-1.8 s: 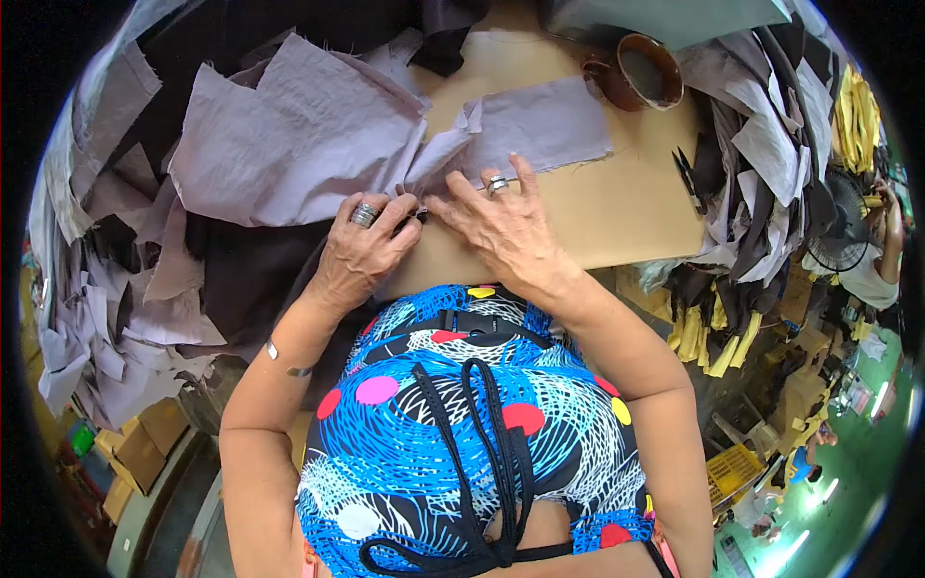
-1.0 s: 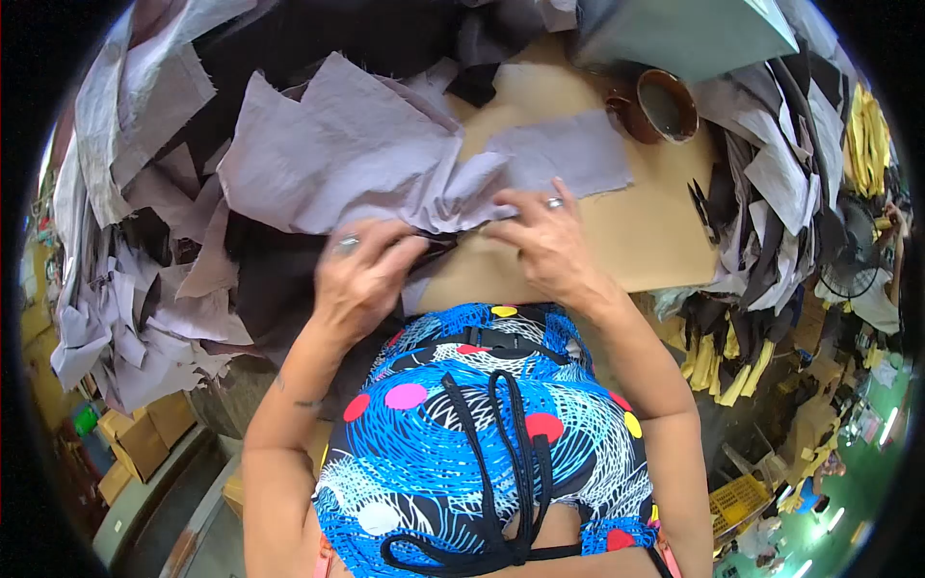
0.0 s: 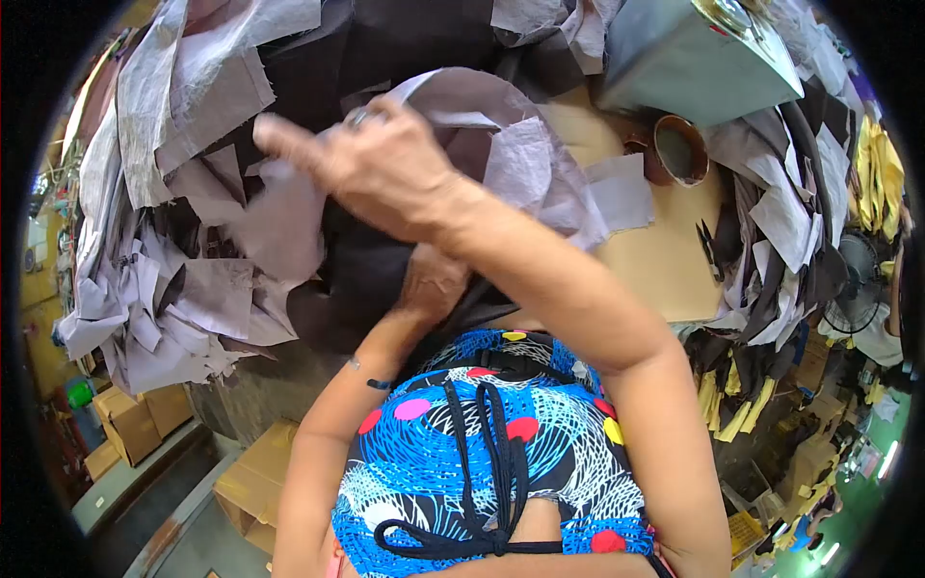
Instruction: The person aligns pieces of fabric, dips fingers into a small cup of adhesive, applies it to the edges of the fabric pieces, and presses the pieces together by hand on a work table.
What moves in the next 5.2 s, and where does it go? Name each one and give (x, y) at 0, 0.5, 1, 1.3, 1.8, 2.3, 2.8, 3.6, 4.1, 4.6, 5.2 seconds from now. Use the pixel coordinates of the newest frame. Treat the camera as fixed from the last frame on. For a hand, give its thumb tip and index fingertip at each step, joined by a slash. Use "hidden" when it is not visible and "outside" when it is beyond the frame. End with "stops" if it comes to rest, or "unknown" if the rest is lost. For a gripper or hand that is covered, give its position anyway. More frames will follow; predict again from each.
lilac and dark brown sewn fabric piece: (419, 238) (393, 196) (380, 192) (365, 181) (372, 181) (387, 182) (406, 146) (416, 187) (418, 198) stops
left hand: (458, 256)/(474, 240) (197, 195)/(190, 176) (250, 231)/(273, 203) (447, 198)/(473, 178) (457, 203)/(441, 197) (477, 224)/(475, 197) (394, 188)/(442, 169) (478, 251)/(509, 228) stops
right hand: (323, 164)/(267, 133) (569, 176)/(588, 155) (616, 283)/(677, 231) (553, 286)/(555, 223) (556, 250)/(541, 198) (679, 231)/(675, 142) (619, 154)/(590, 110) (693, 185)/(682, 160) (660, 241)/(652, 212) (626, 246)/(634, 217) (599, 259)/(598, 224)

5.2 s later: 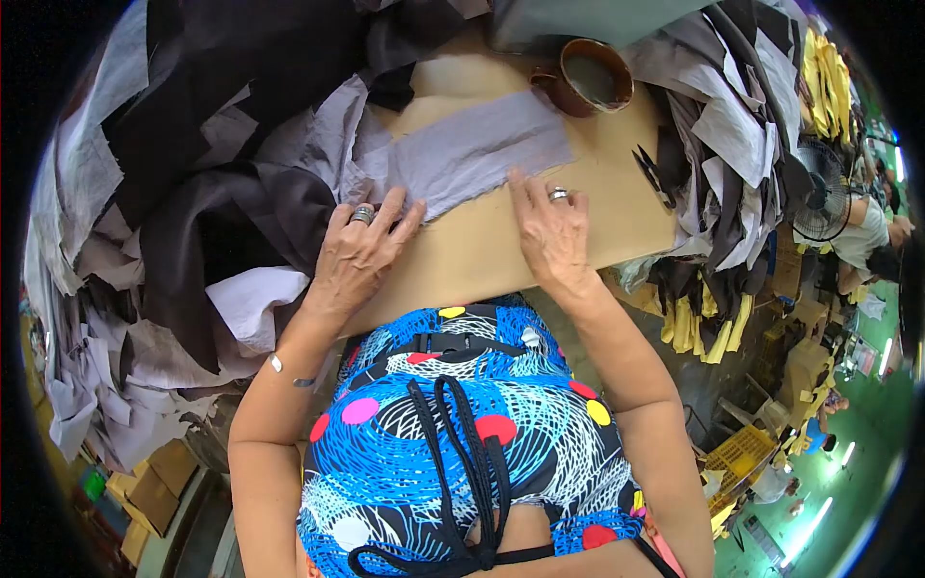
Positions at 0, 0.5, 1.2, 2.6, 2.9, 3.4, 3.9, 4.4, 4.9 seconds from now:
lilac and dark brown sewn fabric piece: (321, 199) (321, 201) (318, 198) (319, 209) (321, 208) (314, 206) (281, 220) (287, 223) (135, 357)
left hand: (389, 236)/(418, 202) (391, 235)/(420, 202) (389, 234)/(413, 198) (385, 253)/(392, 235) (385, 256)/(393, 240) (388, 256)/(394, 240) (367, 303)/(378, 289) (278, 277)/(288, 254) (127, 395)/(105, 354)
right hand: (527, 211)/(518, 173) (507, 217)/(483, 183) (625, 111)/(617, 94) (462, 236)/(430, 195) (443, 249)/(416, 213) (461, 235)/(448, 206) (370, 249)/(309, 199) (376, 252)/(307, 202) (410, 255)/(406, 140)

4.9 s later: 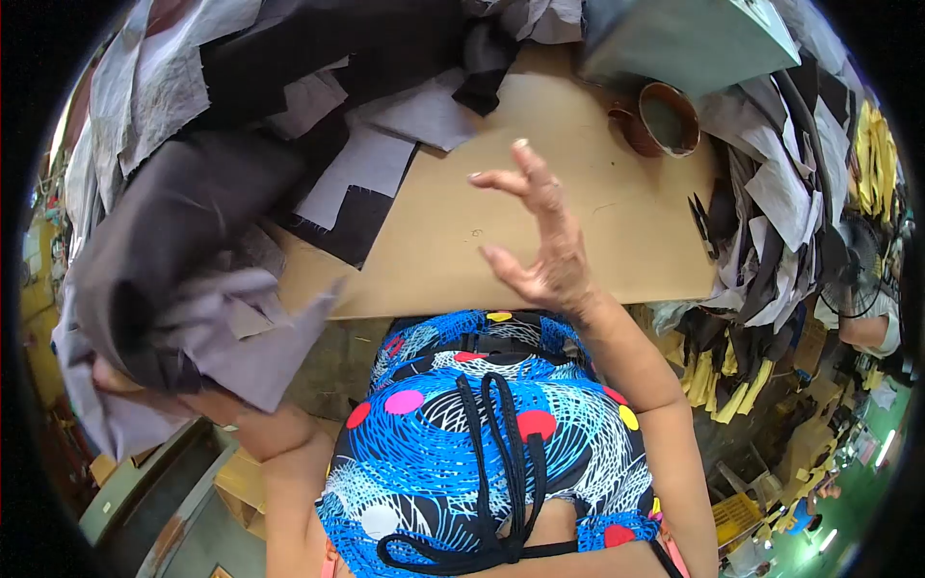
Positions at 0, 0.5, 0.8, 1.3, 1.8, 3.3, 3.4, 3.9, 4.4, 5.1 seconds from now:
lilac and dark brown sewn fabric piece: (188, 275) (348, 135) (391, 132) (421, 141) (415, 134) (326, 95) (313, 96) (345, 139) (364, 154) (379, 172)
left hand: (167, 310)/(155, 263) (408, 202)/(442, 180) (406, 206)/(439, 195) (399, 212)/(428, 199) (358, 174)/(375, 159) (225, 249)/(242, 213) (209, 261)/(221, 223) (210, 212)/(216, 196) (234, 200)/(242, 184) (485, 201)/(502, 180)
right hand: (487, 248)/(515, 144) (604, 216)/(669, 158) (557, 196)/(604, 135) (553, 238)/(550, 174) (599, 148)/(652, 93) outside outside (586, 138)/(571, 93) (553, 197)/(556, 138) (600, 169)/(588, 98)

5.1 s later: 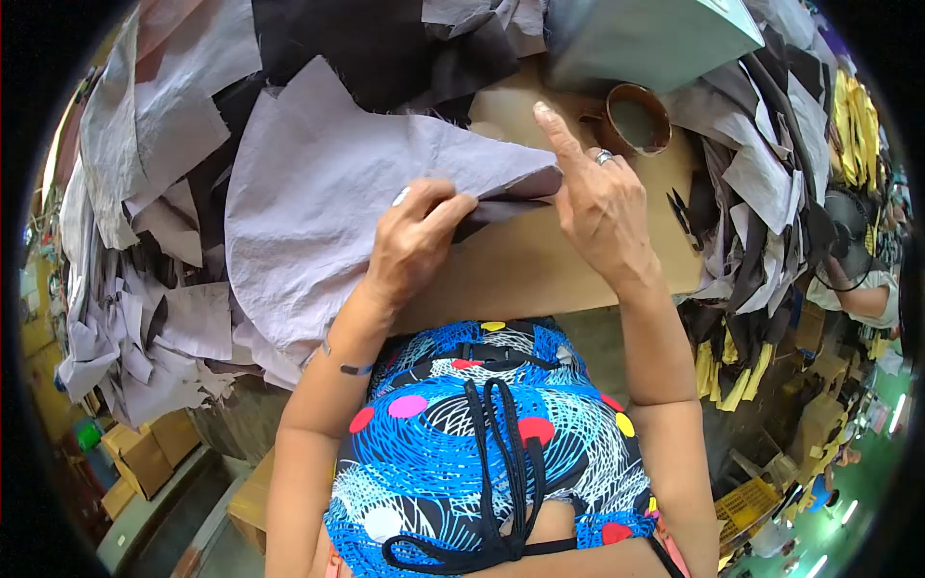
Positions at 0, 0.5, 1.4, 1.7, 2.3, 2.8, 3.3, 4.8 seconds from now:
lilac and dark brown sewn fabric piece: (354, 202) (361, 214) (252, 182) (372, 93) (375, 123) (408, 95) (412, 93) (404, 104)
left hand: (458, 219)/(471, 198) (347, 264)/(346, 251) (209, 125)/(225, 102) (478, 134)/(484, 128) (480, 153)/(471, 123) (487, 120)/(530, 118) (488, 106)/(507, 99) (491, 109)/(505, 100)
right hand: (566, 177)/(543, 109) (424, 233)/(350, 149) (414, 284)/(380, 207) (518, 254)/(547, 188) (518, 257)/(538, 189) (519, 252)/(523, 185) (519, 256)/(512, 192) (517, 166)/(510, 136)

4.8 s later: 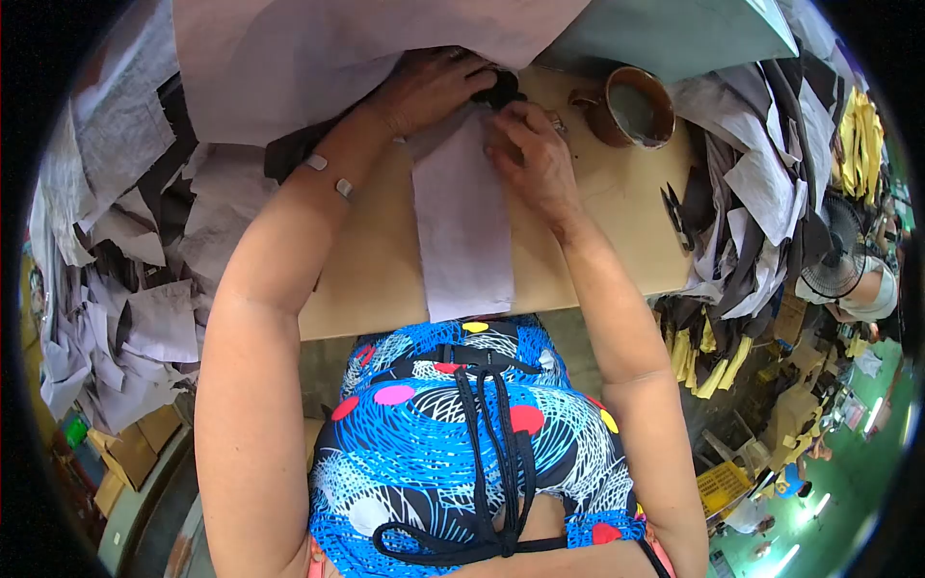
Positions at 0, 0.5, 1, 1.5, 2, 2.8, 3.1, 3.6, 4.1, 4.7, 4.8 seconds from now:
lilac and dark brown sewn fabric piece: (369, 79) (364, 79) (364, 76) (363, 78) (367, 70) (364, 73) (362, 77) (359, 78) (358, 78) (352, 111) (353, 108)
left hand: (469, 85)/(487, 75) (468, 88)/(485, 77) (466, 83)/(486, 74) (469, 83)/(485, 75) (464, 84)/(483, 76) (481, 71)/(482, 56) (477, 71)/(486, 58) (478, 67)/(492, 50) (475, 63)/(491, 43) (489, 80)/(508, 50) (494, 82)/(511, 51)
right hand: (496, 152)/(490, 117) (505, 157)/(490, 134) (524, 196)/(502, 181) (526, 237)/(499, 219) (666, 149)/(646, 120) (521, 222)/(485, 208) (516, 222)/(480, 200) (511, 297)/(484, 279) (526, 298)/(501, 274) (432, 272)/(389, 242) (302, 274)/(236, 264)

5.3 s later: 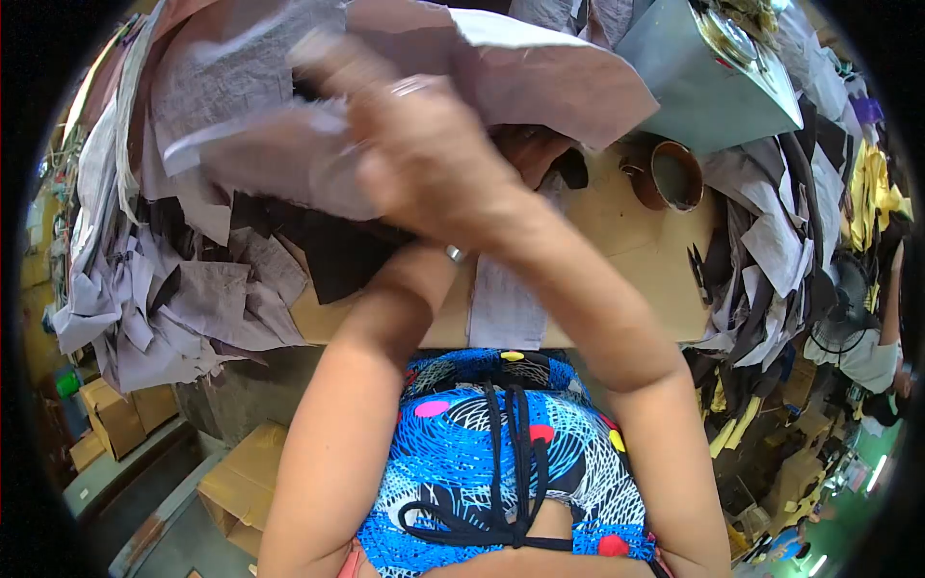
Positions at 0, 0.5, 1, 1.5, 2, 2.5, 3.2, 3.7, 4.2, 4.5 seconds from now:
lilac and dark brown sewn fabric piece: (434, 79) (472, 182) (465, 200) (452, 201) (510, 209) (524, 160) (494, 170) (514, 161) (491, 135) (471, 169)
left hand: (557, 146)/(582, 128) (542, 153)/(571, 140) (521, 162)/(549, 151) (576, 137)/(608, 127) (500, 237)/(522, 228) (452, 157)/(470, 145) (572, 96)/(573, 61) (551, 46)/(564, 14) (569, 253)/(562, 219) (489, 177)/(504, 152)
right hand: (367, 139)/(311, 58) (676, 252)/(701, 205) (552, 296)/(639, 245) (532, 284)/(592, 216) (717, 344)/(750, 221) (704, 254)/(778, 150) (588, 315)/(632, 240) (580, 283)/(625, 231) (598, 305)/(642, 257) (599, 289)/(636, 232)

